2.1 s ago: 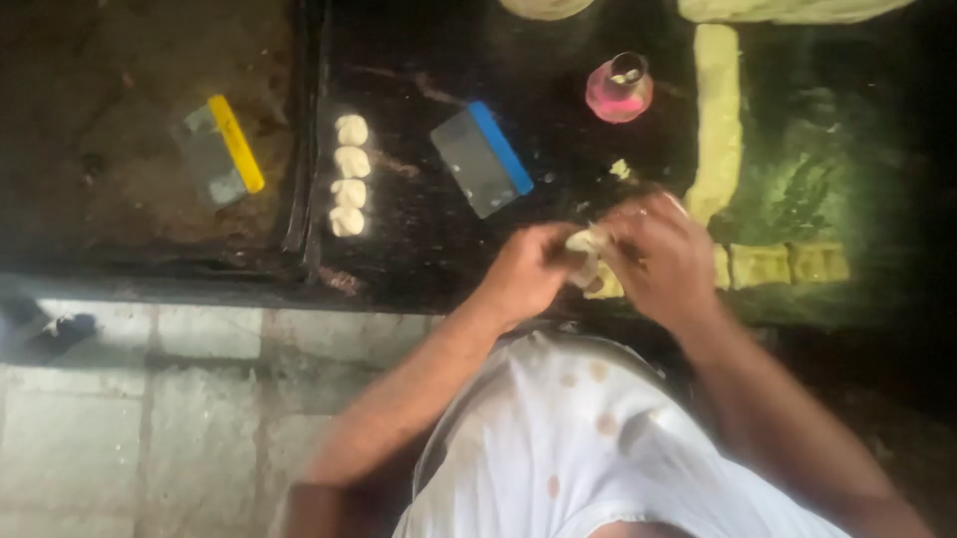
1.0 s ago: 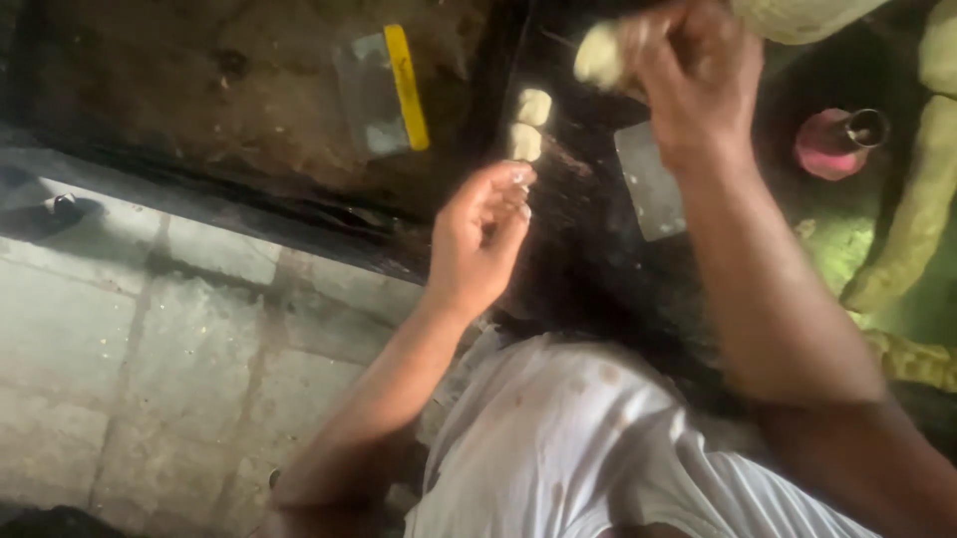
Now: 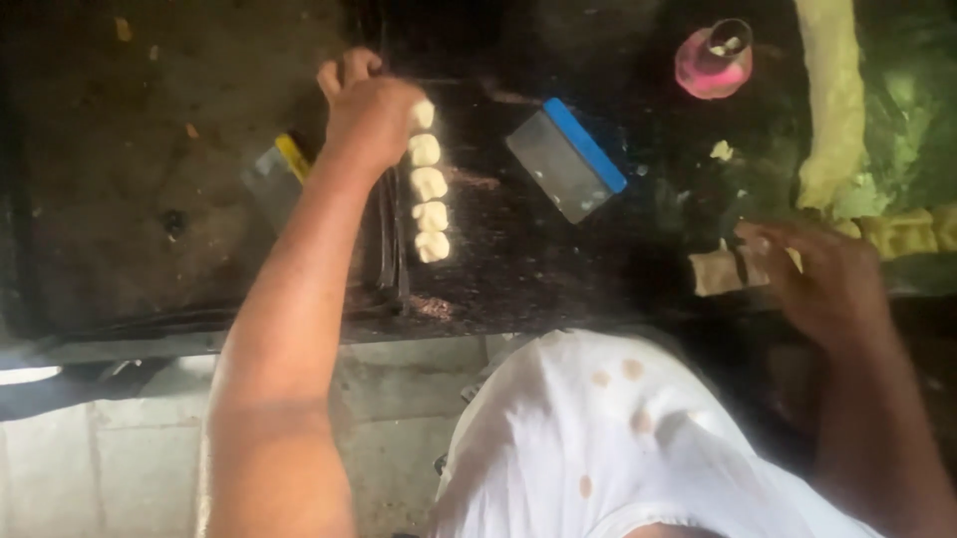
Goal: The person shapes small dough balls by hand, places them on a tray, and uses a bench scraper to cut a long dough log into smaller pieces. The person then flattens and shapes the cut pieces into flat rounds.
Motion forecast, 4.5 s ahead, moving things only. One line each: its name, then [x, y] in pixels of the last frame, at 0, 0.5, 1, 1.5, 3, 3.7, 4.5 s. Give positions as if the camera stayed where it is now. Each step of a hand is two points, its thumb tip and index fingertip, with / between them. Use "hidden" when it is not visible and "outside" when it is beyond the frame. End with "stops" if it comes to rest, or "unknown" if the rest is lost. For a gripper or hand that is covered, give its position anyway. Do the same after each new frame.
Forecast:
small dough ball: [422, 114] [405, 125] [407, 143] stops
small dough piece: [716, 271] [716, 271] [626, 268] [587, 264] [696, 265] [649, 259] [405, 116]
left hand: [403, 115]/[420, 111] [380, 132]/[403, 94] [617, 278]/[621, 262] [585, 275]/[583, 257] [670, 262]/[670, 255] [645, 270]/[657, 246] [542, 277]/[526, 235]
right hand: [752, 244]/[747, 225] [723, 263]/[724, 231] [659, 257]/[659, 237] [764, 224]/[778, 202] [696, 256]/[695, 239] [661, 299]/[662, 272] [637, 250]/[623, 231]

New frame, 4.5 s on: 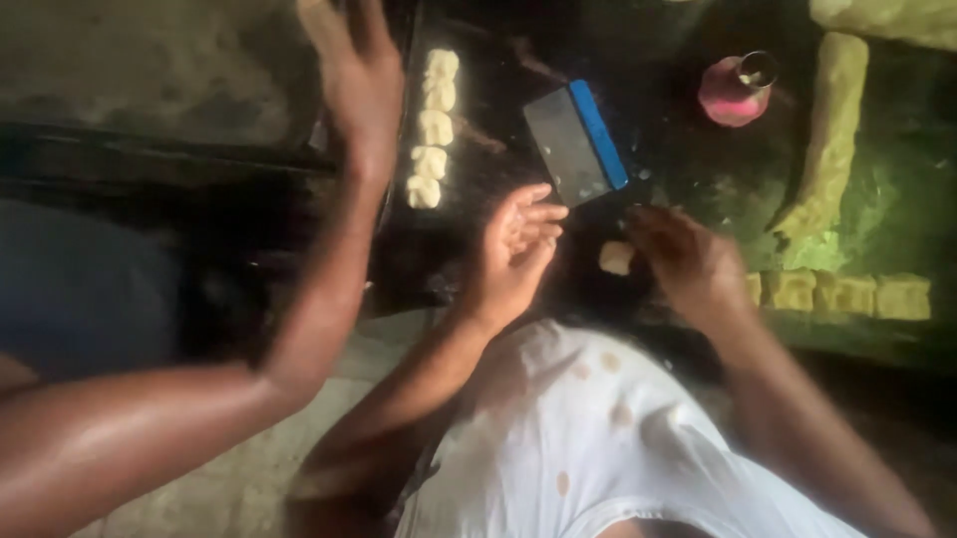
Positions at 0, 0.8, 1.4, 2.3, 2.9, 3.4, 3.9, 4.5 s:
small dough piece: [752, 288] hidden hidden [708, 325] [669, 269] [673, 261] [704, 270] [649, 250]
left hand: [551, 241]/[547, 193] [492, 272]/[491, 249] [489, 270]/[486, 253] [680, 320]/[683, 311] [651, 268]/[659, 245] [652, 260]/[676, 246] [686, 293]/[665, 289] [650, 268]/[660, 243]
right hand: [653, 240]/[644, 218] [488, 4]/outside [548, 11]/[542, 0] [720, 318]/[717, 297] [693, 326]/[686, 316] [670, 295]/[688, 267] [709, 279]/[703, 248] [668, 295]/[677, 283]

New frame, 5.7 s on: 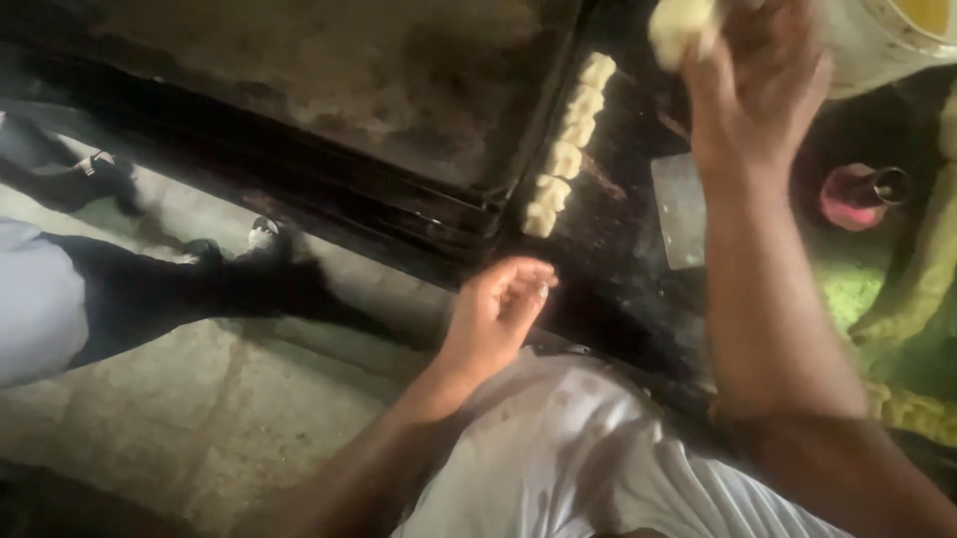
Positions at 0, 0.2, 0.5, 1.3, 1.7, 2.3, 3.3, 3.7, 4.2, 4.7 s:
small dough piece: [682, 27] [626, 27] stops
small dough piece: hidden hidden hidden [849, 409] [758, 369] [748, 347] [728, 322] [708, 315] [731, 325] [722, 346]
left hand: [543, 289]/[549, 272] [537, 289]/[542, 270] [532, 284]/[537, 267] [681, 342]/[684, 329] [753, 384]/[762, 370] [728, 344]/[743, 319] [730, 335]/[742, 317] [711, 328]/[721, 308] [717, 346]/[736, 321] [706, 361]/[697, 339]
right hand: [698, 32]/outside [693, 15]/[682, 2] outside/[672, 14] [883, 413]/[881, 402] [769, 384]/[782, 360] [734, 379]/[752, 361] [732, 385]/[746, 371] [814, 341]/[816, 330] [733, 376]/[755, 359] [745, 341]/[761, 321]

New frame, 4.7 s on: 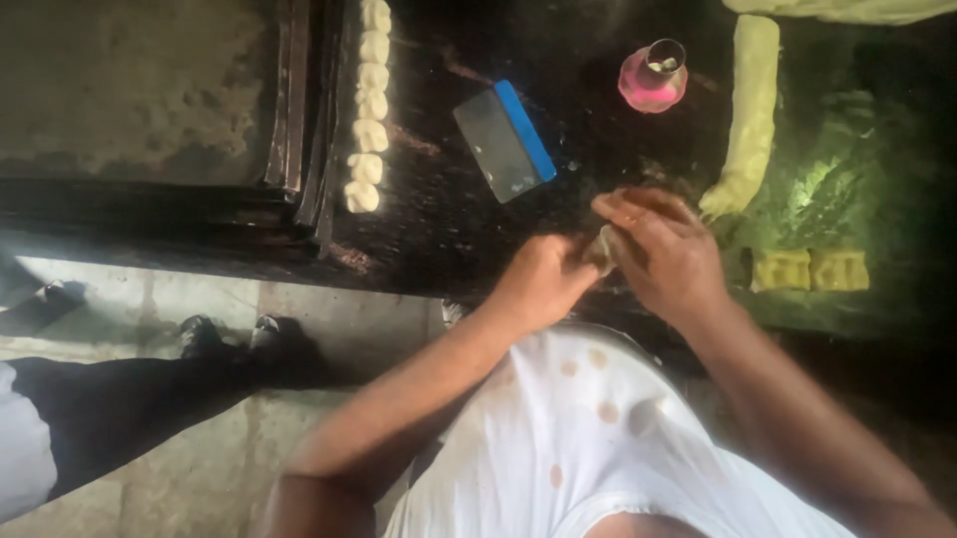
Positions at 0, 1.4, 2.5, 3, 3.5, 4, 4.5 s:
small dough ball: [366, 169] [366, 169] [366, 169] [366, 169] [366, 169] [366, 169] [413, 141]
small dough ball: [369, 136] [369, 136] [369, 136] [369, 136] [369, 136] [466, 79] [467, 81]
small dough ball: [371, 105] [371, 105] [371, 105] [371, 105] [371, 105] [476, 58] [434, 59]
small dough ball: [372, 78] [372, 78] [372, 78] [421, 59] [476, 38] [474, 22] [474, 22]
small dough piece: [375, 15] [375, 15] outside outside stops
small dough piece: [604, 250] hidden hidden outside stops
left hand: [601, 269]/[598, 253] [424, 288]/[424, 269] [392, 267]/[383, 245] [409, 263]/[402, 247] [415, 267]/[411, 259] [419, 267]/[411, 252] [408, 259]/[403, 250]

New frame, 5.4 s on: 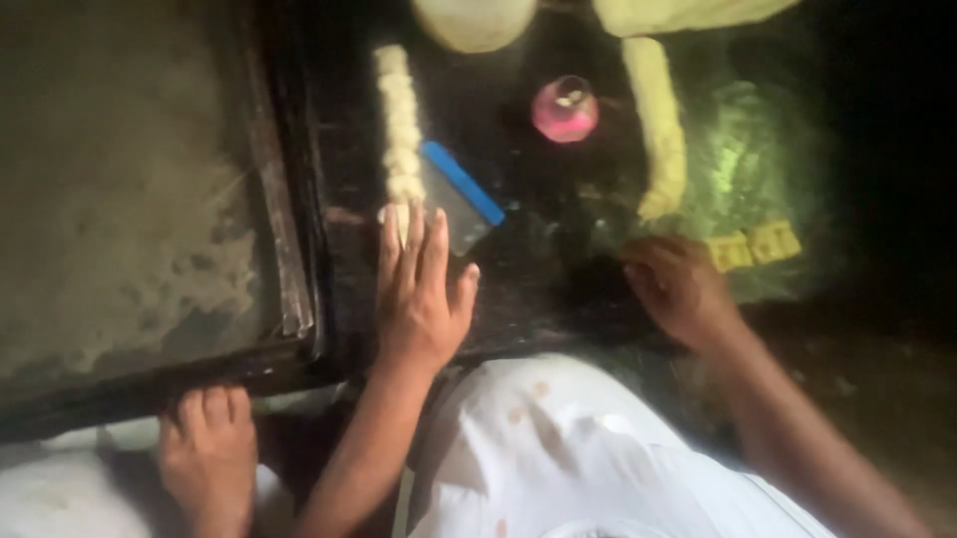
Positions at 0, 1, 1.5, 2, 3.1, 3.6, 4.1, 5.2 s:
small dough ball: [401, 224] [365, 250] stops
small dough ball: [404, 191] [363, 219] stops
small dough piece: [728, 251] [508, 307] [500, 306] [526, 320] [526, 279] [527, 291] [542, 282] [542, 282]
small dough piece: [775, 241] [775, 241] [775, 241] [775, 241] [775, 241] [775, 241] [775, 241] [514, 327]
dough scrap: hidden hidden hidden [569, 320] [532, 198] stops
left hand: [475, 265]/[438, 214] [490, 323]/[509, 302] [496, 343]/[489, 321] [460, 328]/[450, 334] [511, 301]/[526, 279] [524, 311]/[524, 292] [449, 337]/[429, 279] [499, 314]/[515, 298]
right hand: [634, 271]/[625, 253] [528, 355]/[512, 320] [496, 303]/[490, 288] [544, 340]/[548, 331] [535, 327]/[531, 314] [539, 301]/[531, 286] [611, 261]/[597, 240] [521, 349]/[516, 321]

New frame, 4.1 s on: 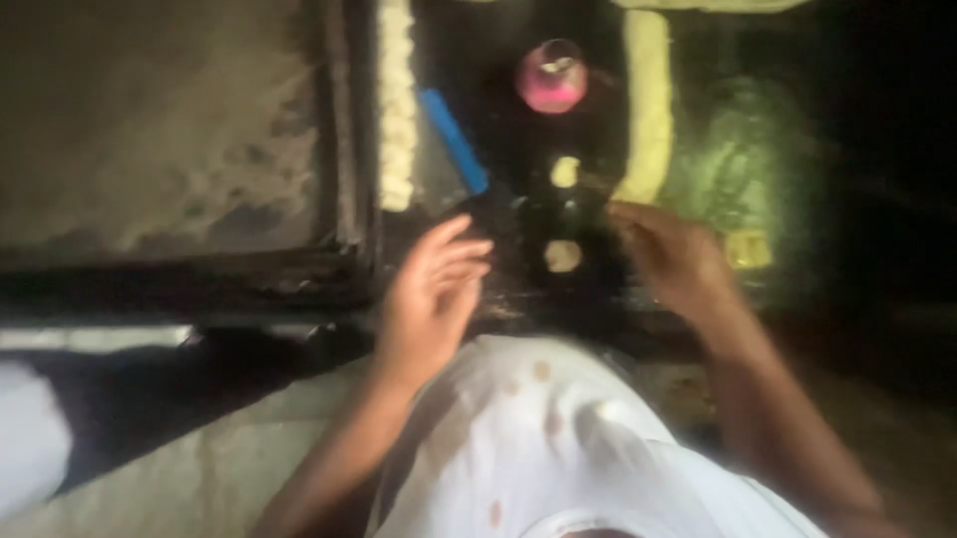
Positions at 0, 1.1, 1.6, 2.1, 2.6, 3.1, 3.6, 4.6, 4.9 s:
small dough piece: [746, 250] [542, 282] [557, 277] [508, 278] [498, 285] [528, 268] [536, 233] stops
dough scrap: hidden hidden hidden [583, 197] [610, 210] stops
dark metal baking tray: hidden hidden hidden hidden [28, 154] [28, 154] [856, 72] outside outside
left hand: [481, 281]/[469, 221] [532, 266]/[548, 254] [537, 286]/[523, 283] [497, 292]/[488, 288] [492, 278]/[506, 259] [513, 287]/[492, 231] [668, 144]/[625, 175] [556, 275]/[563, 267] [552, 279]/[559, 271]
right hand: [638, 235]/[627, 214] [547, 304]/[549, 273] [577, 287]/[575, 264] [575, 258]/[578, 212] [514, 315]/[518, 282] [544, 267]/[542, 252] [920, 214]/[870, 163] [919, 429]/[904, 382] [873, 392]/[833, 375]

